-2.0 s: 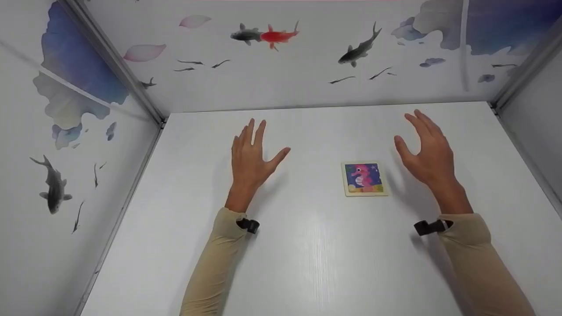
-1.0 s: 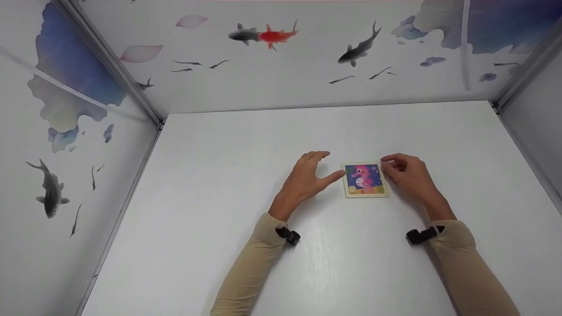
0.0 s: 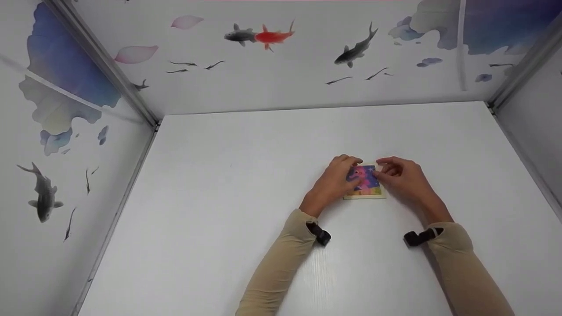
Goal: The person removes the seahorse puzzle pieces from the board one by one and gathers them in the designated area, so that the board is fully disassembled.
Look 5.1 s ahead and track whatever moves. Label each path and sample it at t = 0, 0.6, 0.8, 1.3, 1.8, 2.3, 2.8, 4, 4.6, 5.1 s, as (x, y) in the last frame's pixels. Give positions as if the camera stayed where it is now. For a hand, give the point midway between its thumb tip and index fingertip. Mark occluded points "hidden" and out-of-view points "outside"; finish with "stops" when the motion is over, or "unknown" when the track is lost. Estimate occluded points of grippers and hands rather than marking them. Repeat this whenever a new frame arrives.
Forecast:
left hand: (365, 172) (373, 173) stops

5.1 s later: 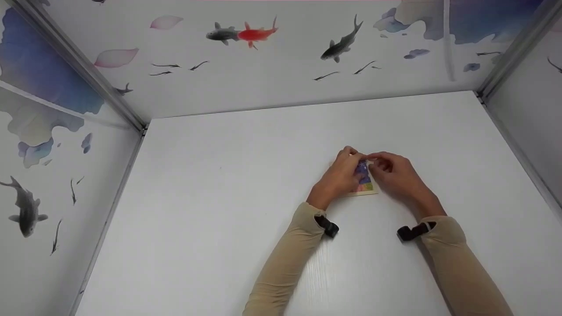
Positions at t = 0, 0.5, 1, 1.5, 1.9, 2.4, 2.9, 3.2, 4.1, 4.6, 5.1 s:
blue corner puzzle piece with white star: (363, 165) (360, 165) (358, 164) (327, 161) (320, 167) stops
left hand: (367, 167) (364, 166) (361, 164) (332, 160) (324, 167) (324, 167) (328, 166) (351, 169) (359, 169) (359, 168) (353, 165)

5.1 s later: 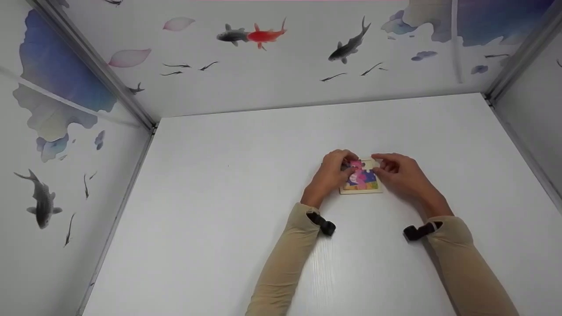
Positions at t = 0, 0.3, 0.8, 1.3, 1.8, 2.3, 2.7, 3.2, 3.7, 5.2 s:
pink seahorse head puzzle piece: (356, 164) (356, 164) (355, 164) (335, 154) (312, 163) stops
left hand: (359, 165) (359, 165) (358, 162) (336, 155) (313, 163) (315, 169) (325, 164) (353, 170) (352, 171) (345, 162)

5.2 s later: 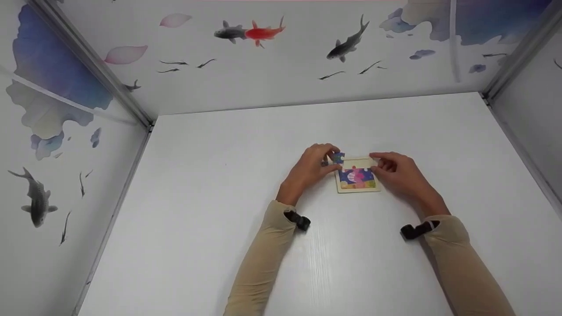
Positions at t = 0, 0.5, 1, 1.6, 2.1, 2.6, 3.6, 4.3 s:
teal-blue corner puzzle piece: (338, 158) (308, 157) (292, 162) stops
left hand: (343, 161) (314, 159) (297, 164) (298, 167) (296, 158) (345, 168) (374, 176) (368, 175)

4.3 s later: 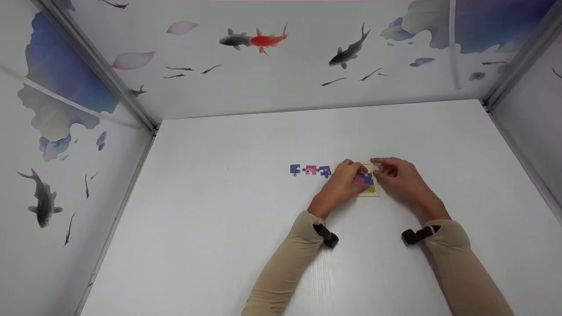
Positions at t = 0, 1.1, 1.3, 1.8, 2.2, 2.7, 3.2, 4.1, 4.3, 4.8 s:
dark blue edge puzzle piece: (368, 179) (368, 178) (367, 178) (349, 168) (327, 174) (327, 183) (327, 181) hidden hidden hidden
left hand: (369, 179) (369, 179) (369, 178) (354, 170) (331, 175) (327, 186) (328, 184) (358, 180) stops

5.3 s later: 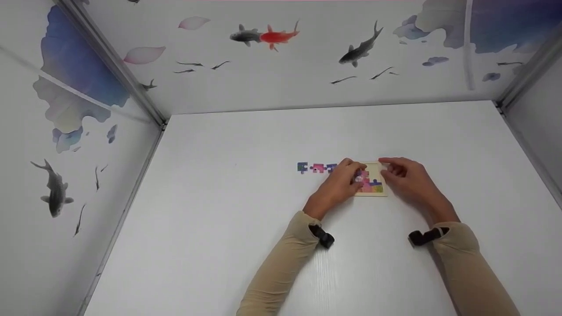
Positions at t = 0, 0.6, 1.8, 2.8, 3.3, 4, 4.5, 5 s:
pink seahorse body puzzle piece: (362, 177) (361, 175) (320, 179) hidden hidden hidden hidden (321, 183)
blue edge puzzle piece with white patch: (351, 179) (351, 179) (351, 179) (351, 179) (351, 180) (352, 178) (351, 177) (322, 166)
left hand: (367, 176) (365, 175) (322, 179) (345, 182) (356, 180) (357, 178) (356, 175) (328, 168)

